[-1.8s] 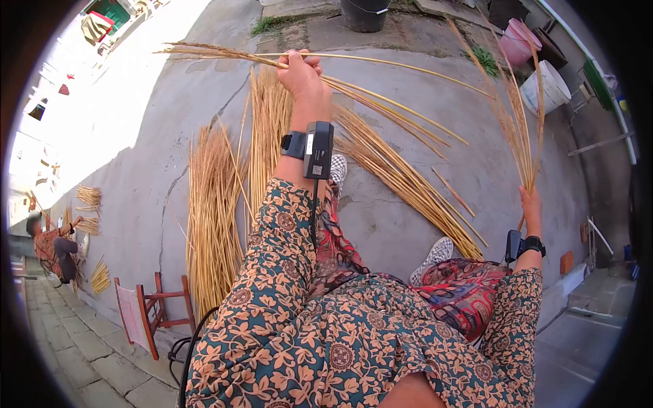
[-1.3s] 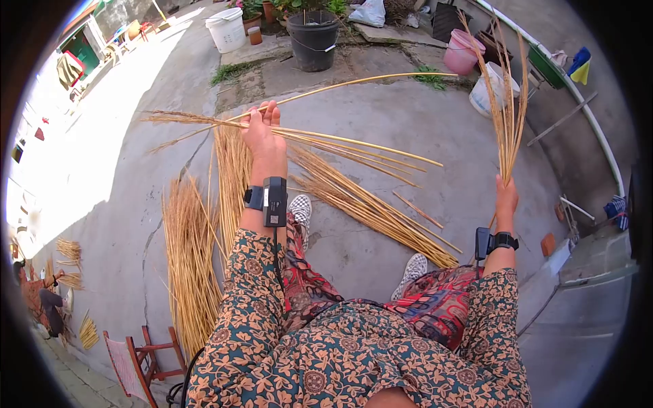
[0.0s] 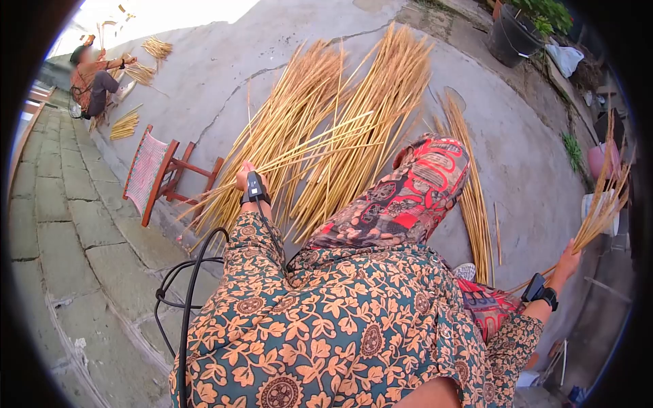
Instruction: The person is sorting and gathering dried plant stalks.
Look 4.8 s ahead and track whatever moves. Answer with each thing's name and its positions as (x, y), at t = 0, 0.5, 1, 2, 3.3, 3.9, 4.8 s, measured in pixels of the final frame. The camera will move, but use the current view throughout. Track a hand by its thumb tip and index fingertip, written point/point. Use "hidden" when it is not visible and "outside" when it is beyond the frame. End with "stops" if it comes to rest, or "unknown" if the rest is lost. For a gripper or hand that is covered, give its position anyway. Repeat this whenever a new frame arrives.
bunch of dried plumed stalks: (594, 224) (594, 224) (594, 217) (587, 203) (572, 200) (570, 195) (567, 183)
small handful of dried stalks: (273, 163) (278, 141) (275, 106) (257, 96) (250, 107) (245, 87) hidden
left hand: (247, 164)/(249, 170) (231, 136)/(236, 132) (269, 55)/(282, 58) (271, 79)/(271, 92) (253, 99)/(251, 107) (248, 82)/(245, 79) (372, 144)/(369, 134)
right hand: (572, 239)/(571, 245) (572, 240)/(571, 245) (569, 237)/(569, 242) (566, 231)/(566, 239) (558, 241)/(560, 247) (557, 238)/(560, 241) (555, 231)/(558, 239)

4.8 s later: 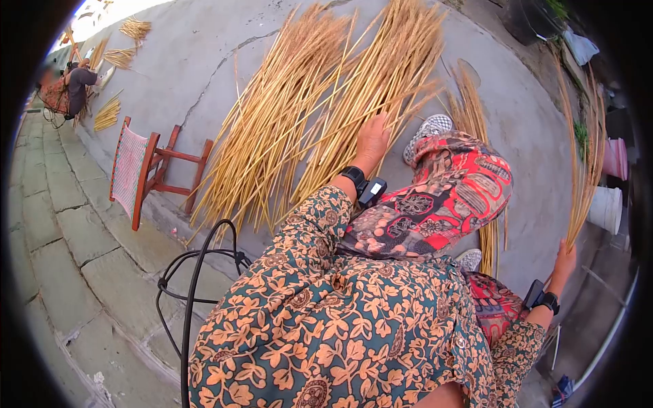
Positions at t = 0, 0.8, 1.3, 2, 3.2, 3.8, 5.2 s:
bunch of dried plumed stalks: (582, 194) (584, 221) (583, 213) (578, 210) (581, 211) (577, 217) (574, 225)
wide pile of dried stalks: (270, 117) (270, 117) (270, 117) (278, 100) (278, 104) (286, 94) (280, 99)
left hand: (386, 128)/(383, 116) (304, 130)/(303, 128) (287, 118)/(282, 112) (270, 132)/(271, 127) (244, 138)/(243, 137) (307, 125)/(305, 98) (302, 133)/(298, 132)
right hand: (564, 239)/(565, 246) (561, 257)/(559, 264) (561, 252)/(559, 260) (559, 252)/(558, 259) (560, 251)/(559, 257) (558, 258)/(556, 264) (555, 263)/(553, 269)

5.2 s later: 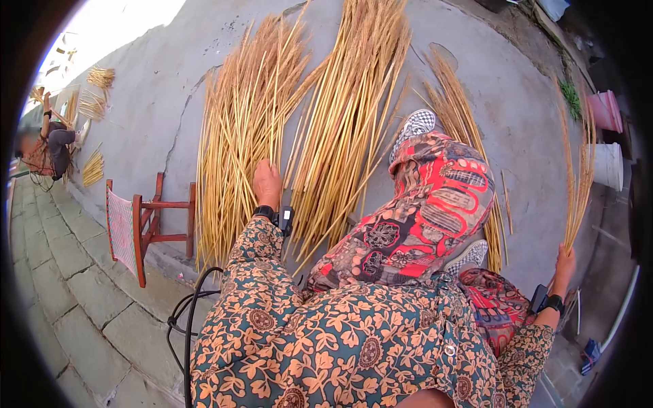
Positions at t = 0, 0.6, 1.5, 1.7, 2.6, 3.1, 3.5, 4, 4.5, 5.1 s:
bunch of dried plumed stalks: (578, 199) (579, 194) (601, 221) (601, 224) (598, 222) (594, 219) (593, 217) (595, 214) (591, 216) (591, 209)
left hand: (273, 163)/(270, 163) (289, 174)/(278, 164) (261, 152)/(259, 126) (237, 150)/(238, 125) (329, 127)/(329, 129) (318, 121)/(320, 124) (257, 131)/(250, 127) (376, 192)/(375, 191) (355, 146)/(355, 138) (293, 124)/(279, 118)
right hand: (562, 243)/(562, 249) (564, 239)/(563, 245) (573, 260)/(569, 268) (572, 264)/(568, 272) (570, 260)/(566, 268) (569, 255)/(565, 262) (569, 254)/(565, 261) stops

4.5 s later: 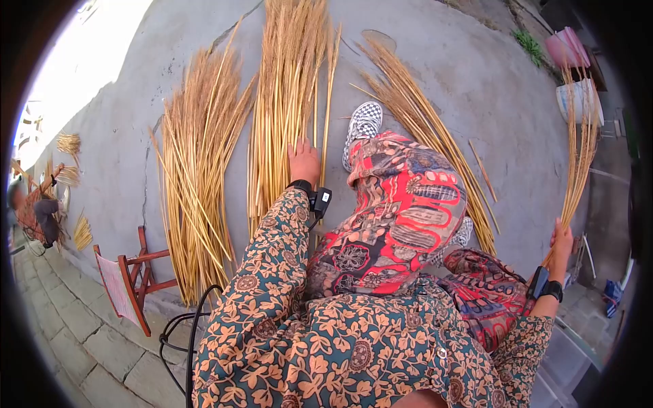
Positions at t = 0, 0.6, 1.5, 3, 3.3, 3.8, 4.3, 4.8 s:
bunch of dried plumed stalks: (576, 175) (576, 168) (561, 161) (561, 153) (558, 152) (560, 150) (569, 147) (562, 139)
long pile of dried stalks: (286, 112) (286, 112) (286, 112) (299, 135) (306, 123) (306, 120) (308, 112) (404, 85)
left hand: (316, 157)/(315, 149) (251, 150)/(237, 146) (250, 173)/(249, 171) (265, 150)/(244, 154) (307, 149)/(274, 142) (330, 167)/(309, 139) (306, 160)/(289, 145) (546, 140)/(536, 131)
right hand: (559, 218)/(557, 226) (558, 215)/(557, 223) (551, 208)/(550, 217) (551, 202)/(550, 209) (550, 205)/(550, 209) (550, 201)/(551, 205) (557, 196)/(555, 198) (557, 195)/(560, 192)

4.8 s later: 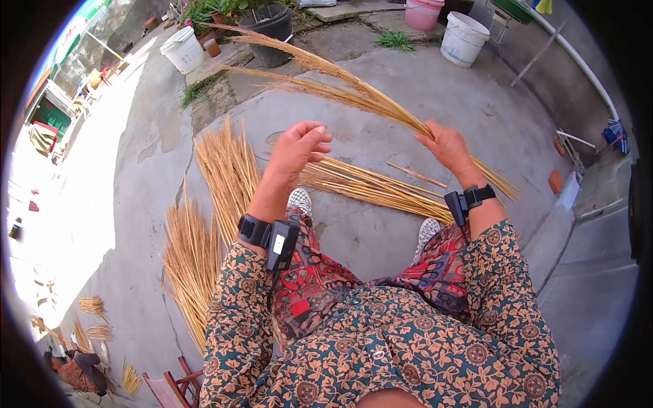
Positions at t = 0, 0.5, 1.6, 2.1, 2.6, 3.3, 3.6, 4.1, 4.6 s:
bunch of dried plumed stalks: (377, 100) (367, 92) (371, 90) (385, 84) (409, 87) (378, 102) (379, 108) (392, 105) (418, 93)
thin bundle of plumed stalks: hidden hidden (349, 116) (365, 126) (326, 129) (326, 126) (320, 134) (320, 138) (317, 134)
left hand: (319, 133)/(321, 132) (383, 112)/(381, 117) (370, 117)/(370, 118) (364, 114)/(372, 121) (300, 108)/(312, 109) (305, 99)/(309, 96) (301, 95)/(301, 103) (305, 98)/(305, 104) (296, 102)/(303, 100)
right hand: (417, 137)/(423, 131) (409, 133)/(412, 139) (408, 131)/(409, 136) (417, 130)/(419, 134) (442, 131)/(446, 136) (421, 139)/(428, 150) (421, 144)/(427, 149) (424, 145)/(426, 153) (443, 134)/(446, 137)

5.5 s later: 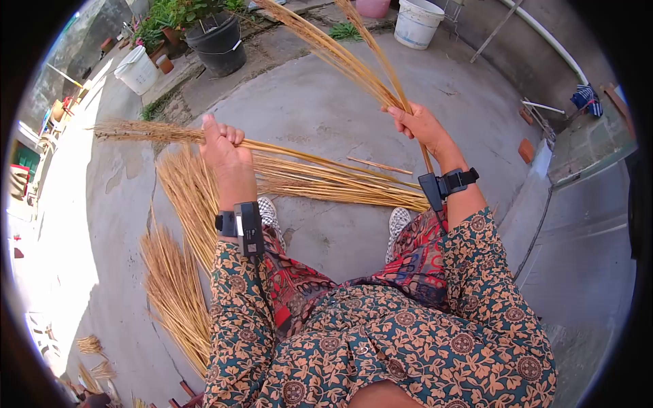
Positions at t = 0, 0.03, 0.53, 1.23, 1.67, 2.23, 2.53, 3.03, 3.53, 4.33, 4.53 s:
bunch of dried plumed stalks: (365, 73) (357, 70) (309, 82) (326, 88) (328, 90) (322, 78) (315, 78) (282, 60) (297, 63) (311, 91) (314, 93)
thin bundle of plumed stalks: (255, 146) (255, 139) (279, 115) (285, 125) (290, 130) (282, 126) (293, 129) (294, 115) (270, 126) stops
left hand: (200, 121)/(213, 119) (206, 115)/(219, 113) (263, 80)/(272, 85) (268, 90)/(277, 90) (264, 95)/(275, 97) (272, 95)/(285, 97) (267, 99)/(281, 96) (275, 80)/(285, 79) (243, 96)/(253, 93) (247, 94)/(258, 93) (240, 99)/(251, 98)
right hand: (392, 108)/(388, 113) (387, 107)/(381, 113) (352, 115)/(347, 124) (360, 117)/(359, 123) (363, 116)/(361, 123) (363, 115)/(362, 124) (361, 114)/(361, 124) (324, 98)/(322, 104) (339, 101)/(339, 106) (364, 127)/(362, 130) (368, 132)/(364, 135)

